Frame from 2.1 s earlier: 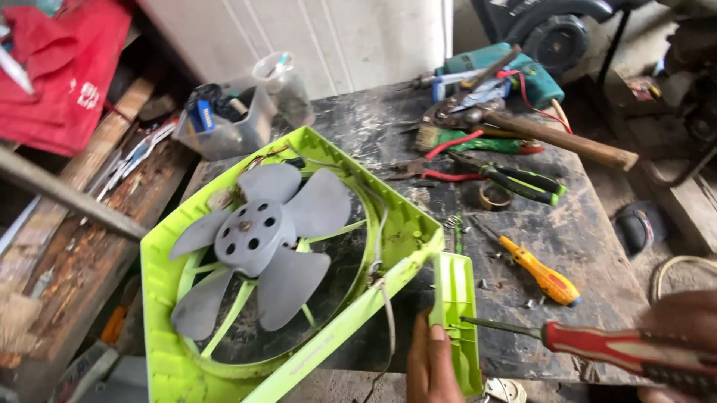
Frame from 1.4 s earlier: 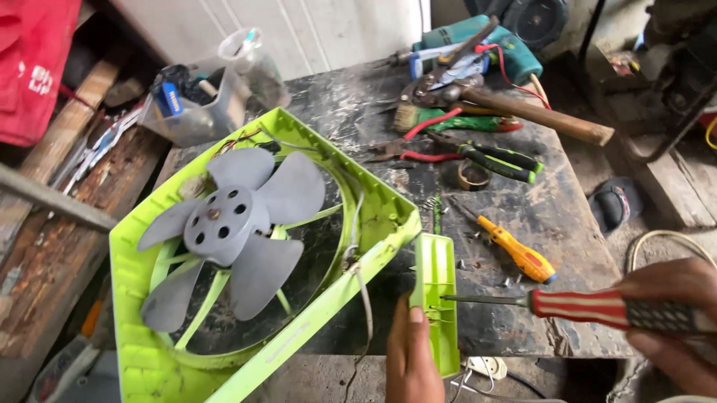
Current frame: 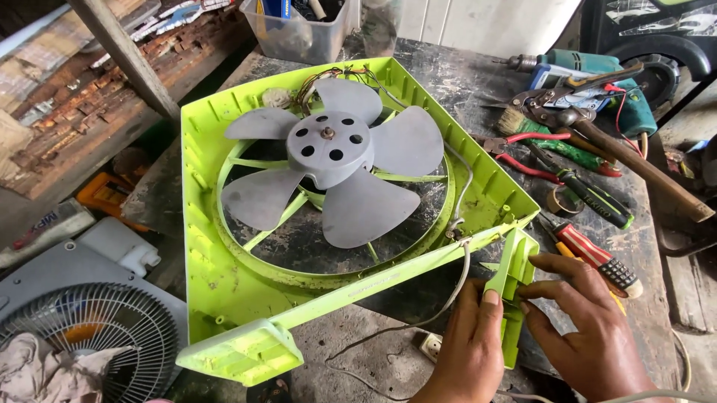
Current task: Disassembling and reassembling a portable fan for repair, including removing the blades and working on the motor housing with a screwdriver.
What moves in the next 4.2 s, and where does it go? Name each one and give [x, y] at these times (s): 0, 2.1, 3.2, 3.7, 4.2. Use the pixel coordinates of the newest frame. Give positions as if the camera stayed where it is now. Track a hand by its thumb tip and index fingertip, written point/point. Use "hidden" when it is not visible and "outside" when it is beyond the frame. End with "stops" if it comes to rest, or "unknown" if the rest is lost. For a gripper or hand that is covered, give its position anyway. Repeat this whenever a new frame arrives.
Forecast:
lime green box fan with gray blades: [342, 188] hidden [410, 188] [391, 186] [386, 187]
lime green plastic fan foot: [512, 289] hidden [522, 268] [501, 234] [508, 235]
right hand: [528, 308]/[524, 294] [579, 118]/[581, 105] [545, 274]/[543, 265] [522, 253]/[535, 249] [529, 246]/[538, 250]

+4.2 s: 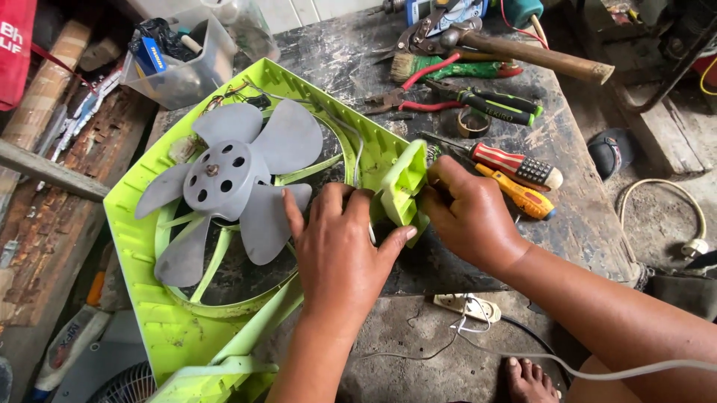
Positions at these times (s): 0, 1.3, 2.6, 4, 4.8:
lime green box fan with gray blades: [244, 210] [206, 226] [276, 207] [282, 214] [278, 215]
lime green plastic fan foot: [406, 190] [453, 200] [394, 188] stops
left hand: [412, 232]/[372, 205] [357, 238]/[361, 232] [395, 214]/[371, 193] [401, 214]/[386, 203] [406, 210]/[393, 199]
right hand: [430, 192]/[435, 193] [444, 214]/[426, 208] [419, 195]/[432, 188] [415, 199]/[428, 179] [423, 198]/[434, 188]

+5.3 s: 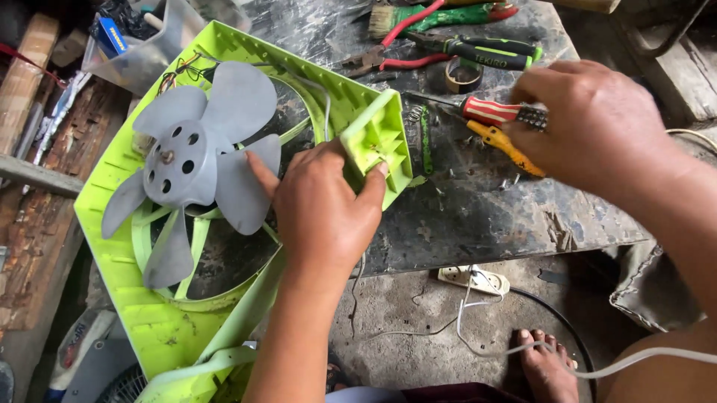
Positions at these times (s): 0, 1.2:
lime green plastic fan foot: [379, 148] [400, 239]
screwdriver with stars-and-stripes handle: [491, 112] [556, 100]
left hand: [380, 167]/[367, 165] [431, 207]/[401, 179]
right hand: [504, 127]/[516, 108] [605, 109]/[611, 70]

